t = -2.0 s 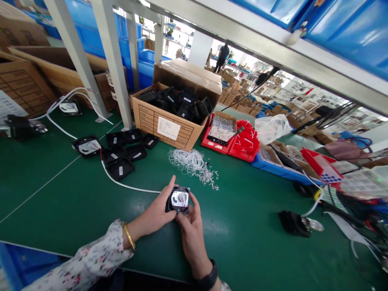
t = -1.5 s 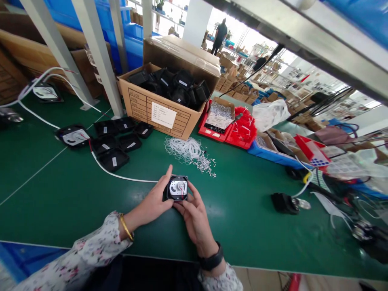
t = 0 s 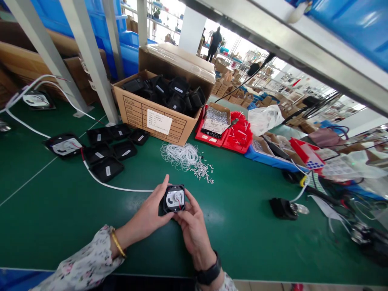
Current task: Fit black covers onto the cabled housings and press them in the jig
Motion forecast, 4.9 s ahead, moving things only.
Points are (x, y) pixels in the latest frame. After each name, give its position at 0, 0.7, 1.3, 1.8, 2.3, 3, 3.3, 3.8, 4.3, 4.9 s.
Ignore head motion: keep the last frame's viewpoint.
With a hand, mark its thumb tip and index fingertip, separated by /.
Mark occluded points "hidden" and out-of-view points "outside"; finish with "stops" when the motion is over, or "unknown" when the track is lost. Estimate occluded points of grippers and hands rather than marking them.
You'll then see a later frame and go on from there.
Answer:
black housing with white cable and metal fitting: (175, 199) (174, 196) (174, 198) (176, 199) (165, 187) (161, 187) (163, 185) (163, 182) (153, 183) (151, 191)
black plastic cover: (125, 150) (125, 150) (125, 150) (125, 150) (125, 150) (121, 150) (159, 142) (210, 220) (170, 184) (162, 183)
left hand: (171, 210)/(168, 175) (169, 208)/(167, 173) (167, 209)/(170, 176) (166, 209)/(170, 178) (161, 204)/(162, 171) (157, 202)/(161, 174) (157, 197)/(160, 170) (161, 195)/(158, 170) (162, 198)/(154, 165) (159, 177)/(163, 166)
right hand: (179, 212)/(185, 190) (181, 208)/(184, 190) (183, 209)/(185, 193) (186, 199)/(185, 184) (177, 187)/(175, 173) (129, 159)/(123, 154) (158, 147)/(159, 150) (206, 226)/(216, 203) (166, 202)/(167, 170) (156, 194)/(162, 184)

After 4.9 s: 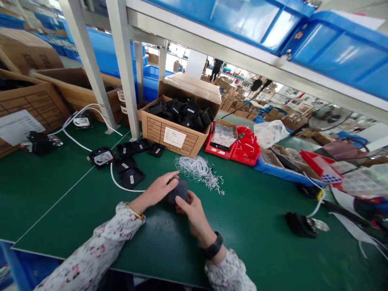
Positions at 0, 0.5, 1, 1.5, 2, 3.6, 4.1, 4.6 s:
black housing with white cable and metal fitting: (172, 196) (166, 206) (167, 207) (181, 211) (214, 205) (214, 201) (213, 200) (213, 197)
black plastic cover: (178, 192) (164, 201) (164, 200) (179, 219) (210, 213) hidden hidden hidden
left hand: (178, 184)/(180, 175) (160, 204)/(165, 192) (161, 204)/(165, 191) (177, 222)/(174, 199) (206, 215)/(215, 196) (211, 192)/(206, 196) unknown
right hand: (177, 199)/(179, 192) (163, 218)/(173, 201) (165, 218)/(173, 199) (192, 222)/(187, 208) (230, 199)/(228, 194) (223, 201)/(222, 200) (224, 203)/(220, 200) (224, 198)/(226, 188)

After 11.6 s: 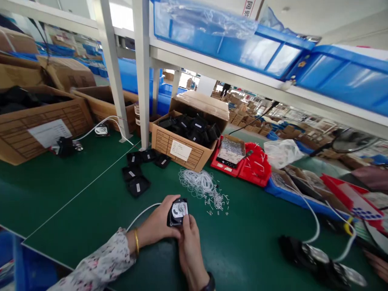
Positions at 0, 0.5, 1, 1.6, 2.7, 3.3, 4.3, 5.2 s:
black housing with white cable and metal fitting: (178, 211) (179, 205) (177, 202) (176, 201) (183, 203) (191, 214) (189, 215) (188, 216)
thin white gasket ring: hidden hidden (184, 174) (195, 161) (234, 238) (236, 204) (193, 209) (190, 214)
left hand: (180, 233)/(183, 197) (178, 222)/(180, 192) (178, 218)/(179, 190) (178, 215)/(178, 189) (186, 216)/(185, 192) (194, 234)/(192, 199) (190, 237)/(192, 202) (187, 234)/(185, 201)
right hand: (189, 214)/(183, 214) (196, 183)/(194, 184) (187, 173)/(185, 173) (200, 152)/(201, 154) (250, 239)/(249, 235) (242, 212)/(244, 215) (202, 208)/(203, 210) (191, 202)/(187, 201)

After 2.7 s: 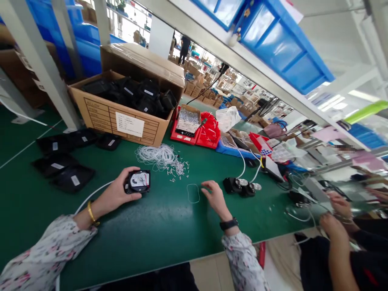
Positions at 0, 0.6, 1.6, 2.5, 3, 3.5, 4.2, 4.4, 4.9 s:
black housing with white cable and metal fitting: (138, 182) (150, 189) (147, 190) (146, 191) (147, 193) (148, 192) (152, 193) stops
thin white gasket ring: (193, 193) (191, 167) (149, 184) (148, 189) (149, 191) (151, 190) hidden hidden hidden
left hand: (143, 193)/(141, 170) (153, 205)/(150, 175) (150, 209)/(149, 178) (147, 207)/(141, 178) (147, 208)/(140, 186) (146, 208)/(147, 180) (145, 181)/(149, 182) (143, 184)/(149, 177) (143, 202)/(147, 173)
right hand: (204, 189)/(204, 187) (197, 172)/(198, 175) (159, 180)/(160, 182) (148, 178)/(144, 178) (147, 177)/(150, 182) (152, 178)/(155, 181) (160, 183)/(156, 186) (161, 188)/(161, 179) (157, 202)/(162, 178)

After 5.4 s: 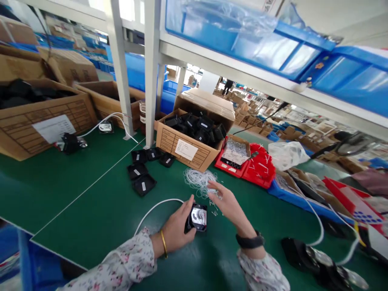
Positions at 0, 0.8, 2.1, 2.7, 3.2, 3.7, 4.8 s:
black housing with white cable and metal fitting: (198, 217) (197, 218) (191, 220) (192, 223) (206, 237) (211, 239) (211, 239)
black plastic cover: (167, 160) (238, 236) (201, 220) (189, 230) (204, 249) (209, 254) (209, 254)
left hand: (192, 230)/(195, 196) (194, 235)/(195, 204) (198, 235)/(200, 203) (186, 237)/(187, 209) (202, 257)/(207, 226) (212, 214)/(214, 214) (202, 224)/(208, 224)
right hand: (206, 194)/(204, 182) (237, 215)/(237, 228) (205, 227)/(210, 209) (199, 239)/(196, 220) (240, 233)/(235, 226) (234, 217)/(236, 219) (224, 232)/(221, 231)

